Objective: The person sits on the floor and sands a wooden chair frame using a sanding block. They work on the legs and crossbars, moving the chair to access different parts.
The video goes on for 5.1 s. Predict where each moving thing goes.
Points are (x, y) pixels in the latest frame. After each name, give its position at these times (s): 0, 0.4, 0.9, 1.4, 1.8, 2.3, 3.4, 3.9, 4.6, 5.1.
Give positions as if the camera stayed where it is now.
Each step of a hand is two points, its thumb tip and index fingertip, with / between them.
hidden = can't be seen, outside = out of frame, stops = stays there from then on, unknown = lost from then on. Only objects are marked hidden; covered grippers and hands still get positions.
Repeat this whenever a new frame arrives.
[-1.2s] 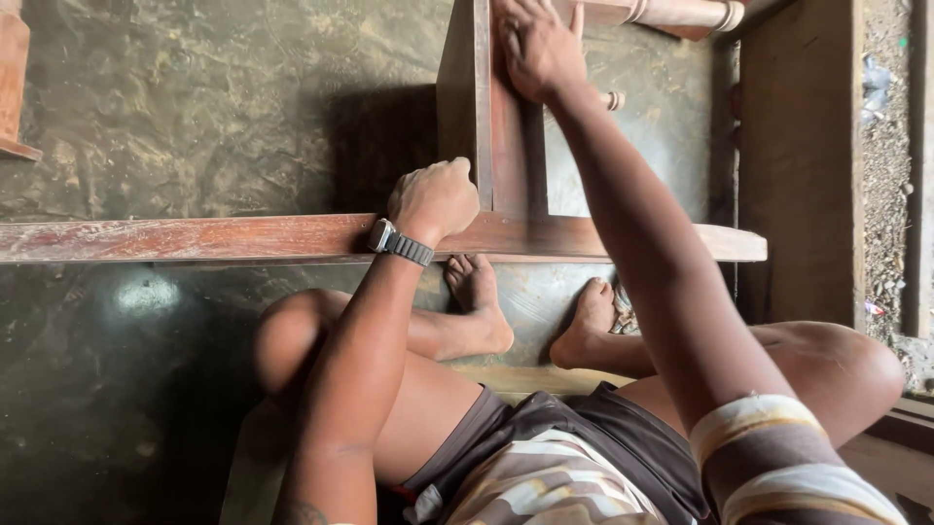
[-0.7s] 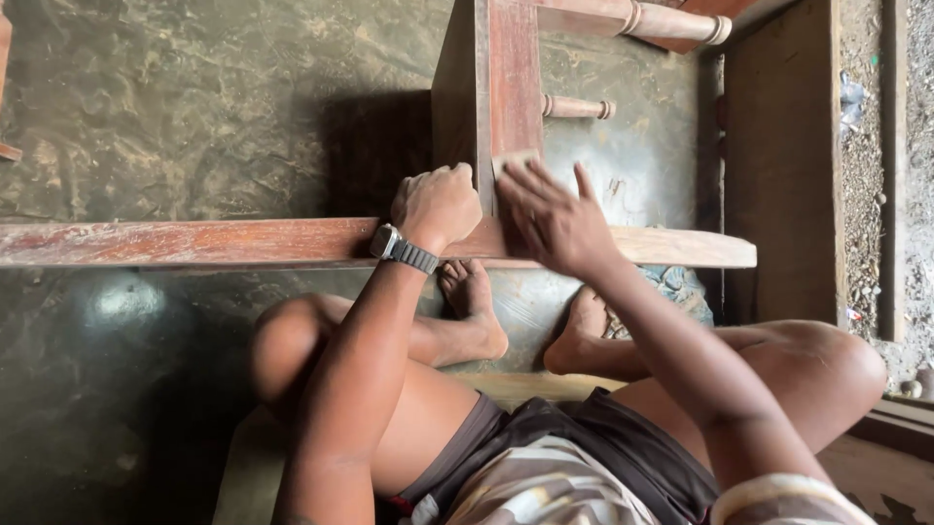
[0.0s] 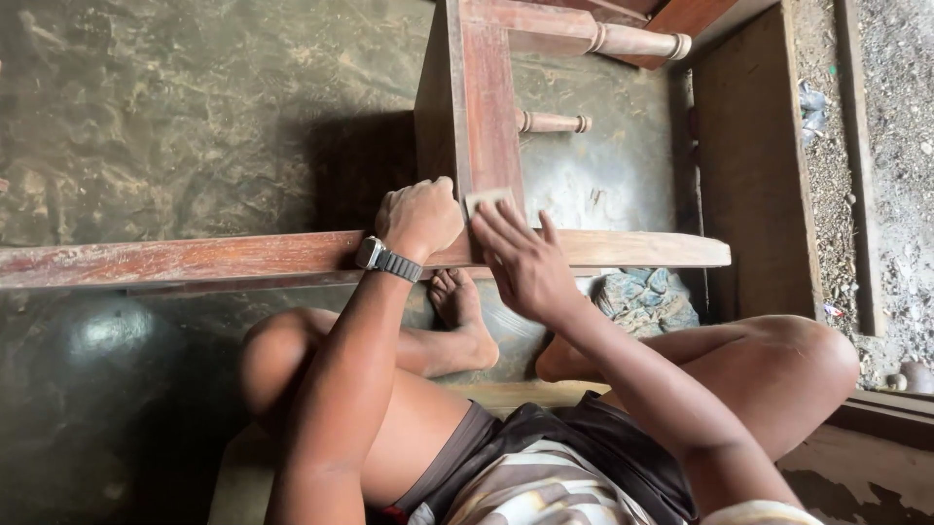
small beige sanding pad: (489, 203) (488, 43) (499, 197) (500, 211) (500, 224) hidden (497, 53) (522, 211) (494, 137) (483, 39)
left hand: (448, 201)/(447, 203) (439, 206)/(442, 207) (443, 207)/(444, 208) (437, 208)/(441, 213) (450, 201)/(440, 205) (452, 190)/(445, 204) (446, 189)/(441, 202) (445, 206)/(417, 230) (427, 273)/(396, 244) (412, 274)/(401, 240)
right hand: (488, 246)/(471, 210) (484, 80)/(473, 49) (497, 246)/(485, 207) (468, 54)/(479, 72) (499, 274)/(480, 231) unknown

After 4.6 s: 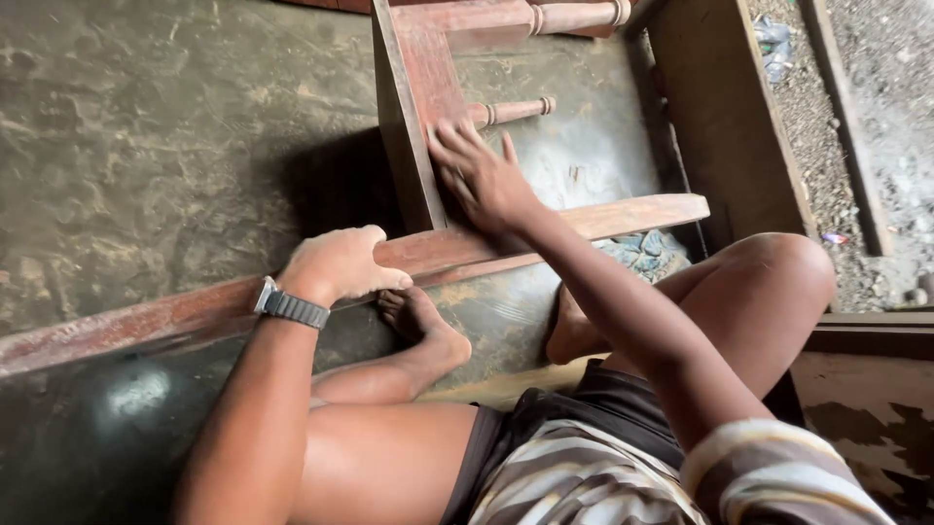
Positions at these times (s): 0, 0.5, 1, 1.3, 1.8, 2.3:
small beige sanding pad: (450, 140) (421, 46) (466, 212) (431, 121) (450, 197) (431, 75)
right hand: (446, 175)/(426, 141) (424, 83)/(405, 55) (470, 250)/(448, 205) (433, 160)/(425, 110) (457, 235)/(436, 185) (431, 100)/(430, 99)

